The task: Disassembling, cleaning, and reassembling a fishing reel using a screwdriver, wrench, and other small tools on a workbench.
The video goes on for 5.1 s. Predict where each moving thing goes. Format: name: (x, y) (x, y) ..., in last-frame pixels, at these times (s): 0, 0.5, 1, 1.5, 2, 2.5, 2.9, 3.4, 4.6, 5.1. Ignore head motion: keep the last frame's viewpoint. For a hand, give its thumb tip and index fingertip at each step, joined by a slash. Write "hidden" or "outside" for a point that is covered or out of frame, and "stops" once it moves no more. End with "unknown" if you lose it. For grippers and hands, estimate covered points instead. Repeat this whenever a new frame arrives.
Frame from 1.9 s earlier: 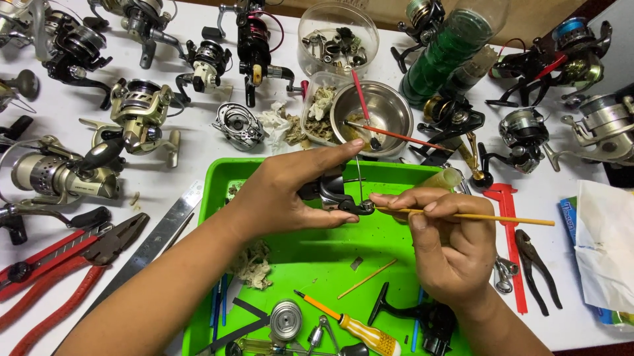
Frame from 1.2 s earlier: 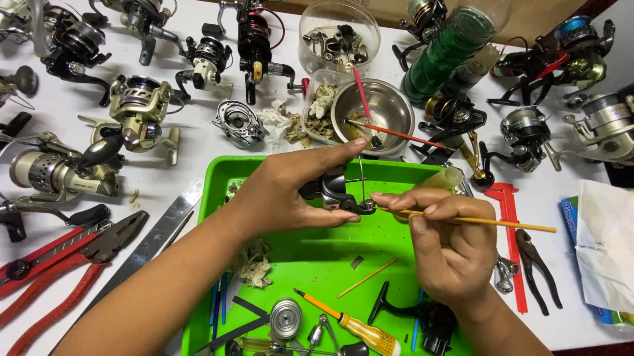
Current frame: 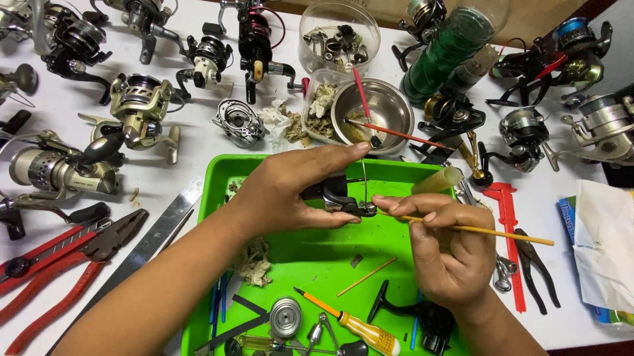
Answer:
black fishing reel with wire bail: (333, 189) (334, 192) (336, 194) (336, 194) (329, 181) (323, 167) (310, 150) (302, 141) (323, 164) (328, 171)
long wooden stick: (467, 228) (465, 235) (467, 239) (467, 240) (399, 247) (359, 252) hidden hidden (361, 256) (361, 256)
crumpled dirty rag: (253, 262) (253, 262) (253, 262) (253, 262) (253, 262) (253, 262) (253, 262) (247, 266) (354, 198) (359, 202)
left hand: (353, 222)/(361, 152) (355, 223)/(363, 155) (354, 223)/(362, 160) (353, 222)/(363, 161) (352, 216)/(353, 141) (353, 202)/(343, 125) (349, 183)/(316, 102) (346, 172)/(301, 89) (348, 190)/(335, 119) (354, 195)/(343, 130)
right hand: (420, 226)/(432, 219) (418, 230)/(432, 225) (418, 234)/(433, 230) (418, 235)/(431, 231) (447, 221)/(443, 209) (378, 266)/(370, 248) (309, 271)/(304, 264) (275, 267)/(284, 267) (377, 196)/(378, 188) (373, 198)/(372, 187)

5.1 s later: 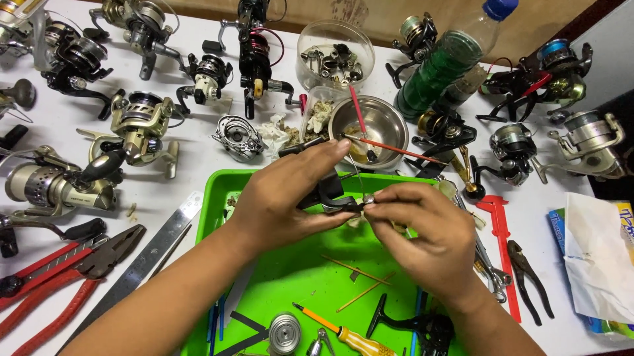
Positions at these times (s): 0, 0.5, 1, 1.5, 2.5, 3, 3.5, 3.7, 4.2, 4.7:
crumpled dirty rag: (359, 220) (365, 241) (363, 247) (359, 261) (360, 247) (357, 249) (360, 249) (362, 244) (364, 236) (360, 241)
left hand: (352, 211)/(343, 150) (354, 225)/(351, 158) (350, 236)/(344, 143) (348, 243)/(343, 139) (354, 216)/(346, 158) (353, 221)/(339, 147) (350, 233)/(336, 137) (351, 228)/(332, 129) (350, 228)/(325, 116) (351, 233)/(323, 121)
right hand: (371, 214)/(371, 205) (373, 223)/(371, 208) (373, 227)/(369, 211) (378, 226)/(366, 214) (371, 217)/(371, 201) (378, 215)/(373, 212) (377, 211)/(370, 211) (374, 214)/(371, 212) (380, 213)/(386, 209) (370, 221)/(378, 218)

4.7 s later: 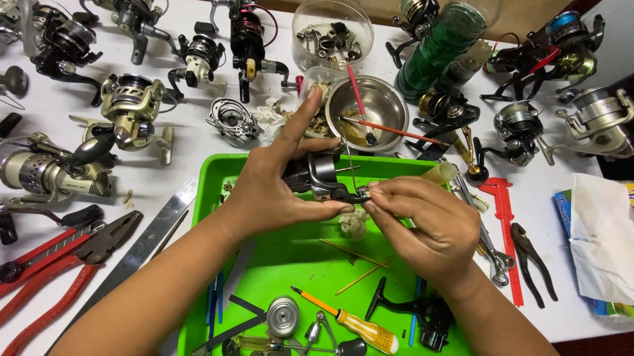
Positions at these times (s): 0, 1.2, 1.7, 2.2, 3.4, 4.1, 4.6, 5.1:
crumpled dirty rag: (354, 222) (351, 233) (345, 231) (358, 222) (340, 218) (335, 230) (374, 195) (397, 209)
left hand: (346, 215)/(314, 97) (347, 210)/(311, 121) (347, 203)/(318, 131) (346, 203)/(294, 93) (349, 208)/(311, 112) (348, 205)/(314, 117) (346, 207)/(305, 103) (347, 207)/(310, 110)
right hand: (365, 202)/(373, 199) (374, 201)/(371, 190) (362, 203)/(371, 194) (393, 181)/(387, 176) (374, 200)/(381, 191) (369, 199)/(378, 184) (379, 188)/(378, 171) (364, 194)/(375, 187)

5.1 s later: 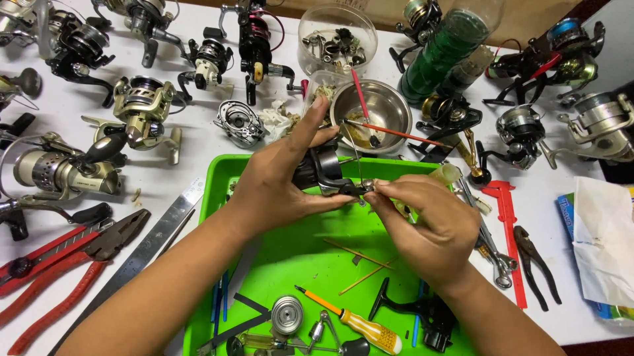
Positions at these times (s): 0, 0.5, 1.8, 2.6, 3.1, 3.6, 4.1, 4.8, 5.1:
black fishing reel with wire bail: (322, 168) (319, 166) (326, 171) (317, 161) (315, 164) (320, 171) (323, 172) (315, 158) (313, 155)
crumpled dirty rag: (401, 207) (353, 209) (344, 217) (380, 223) (361, 198) (352, 214) (340, 221) (357, 200) (333, 216)
left hand: (351, 206)/(318, 109) (350, 205)/(312, 100) (355, 192)/(332, 128) (350, 200)/(307, 95) (350, 192)/(312, 113) (351, 204)/(315, 122) (350, 201)/(324, 131) (348, 182)/(296, 73) (346, 179)/(298, 72)
right hand: (369, 193)/(380, 185) (386, 187)/(389, 174) (371, 198)/(370, 184) (401, 177)/(387, 186) (364, 190)/(367, 163) (386, 174)/(375, 174) (373, 197)/(365, 188) (383, 191)/(372, 172) (361, 219)/(365, 210)

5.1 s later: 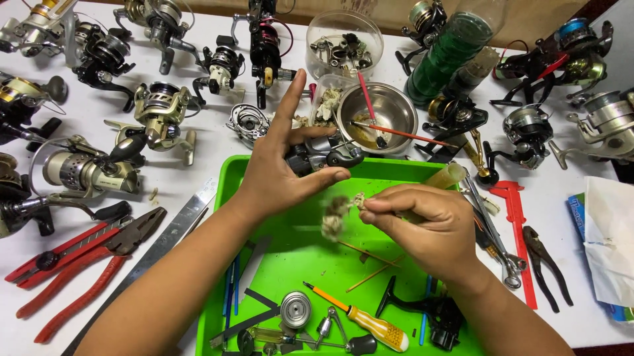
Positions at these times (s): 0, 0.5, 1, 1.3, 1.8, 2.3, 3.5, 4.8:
black fishing reel with wire bail: (318, 155) (315, 157) (317, 162) (319, 174) (322, 176) (326, 174) (327, 156) (321, 155)
crumpled dirty rag: (338, 215) (311, 234) (300, 266) stops
orange and yellow screwdriver: (359, 316) (359, 316) (359, 316) (359, 316) (359, 316) (359, 316) (359, 316) (418, 282)
left hand: (349, 178)/(303, 77) (346, 188)/(307, 82) (341, 200)/(313, 88) (341, 208)/(327, 96) (343, 208)/(332, 99) (345, 218)/(338, 111) (341, 174)/(342, 132) (339, 166)/(338, 136)
right hand: (364, 217)/(368, 208) (338, 245)/(320, 236) (353, 209)/(378, 198) (374, 187)/(376, 207) (386, 190)/(377, 154) (359, 210)/(364, 192) (417, 223)/(410, 203) (408, 299)/(413, 277)

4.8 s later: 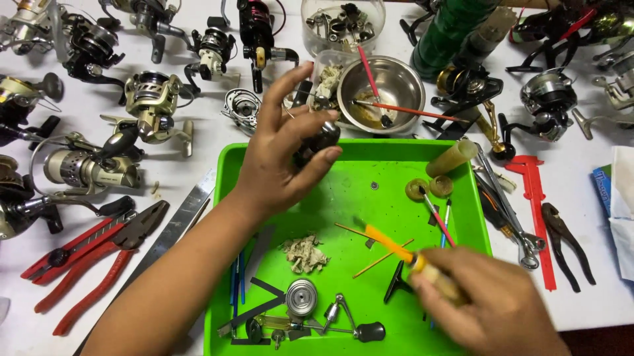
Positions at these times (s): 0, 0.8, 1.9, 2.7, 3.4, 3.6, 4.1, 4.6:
black fishing reel with wire bail: (317, 138) (328, 153) (330, 153) (333, 154) (332, 155) (334, 153) (329, 155) (335, 171)
orange and yellow screwdriver: (426, 268) (434, 209) (434, 210) (434, 211) (434, 212) (438, 211) (569, 222) (540, 215)
left hand: (337, 149)/(334, 116) (349, 162)/(345, 132) (350, 164)/(345, 135) (357, 172)/(352, 143) (356, 173)/(350, 148) (358, 172)/(355, 143) (350, 168)/(348, 140) (352, 197)/(376, 161)
right hand: (416, 285)/(421, 262) (428, 210)/(435, 193) (430, 213)/(434, 197) (432, 217)/(432, 200) (431, 220)/(430, 202) (436, 222)/(438, 199) (567, 236)/(589, 204) (530, 225)/(537, 209)

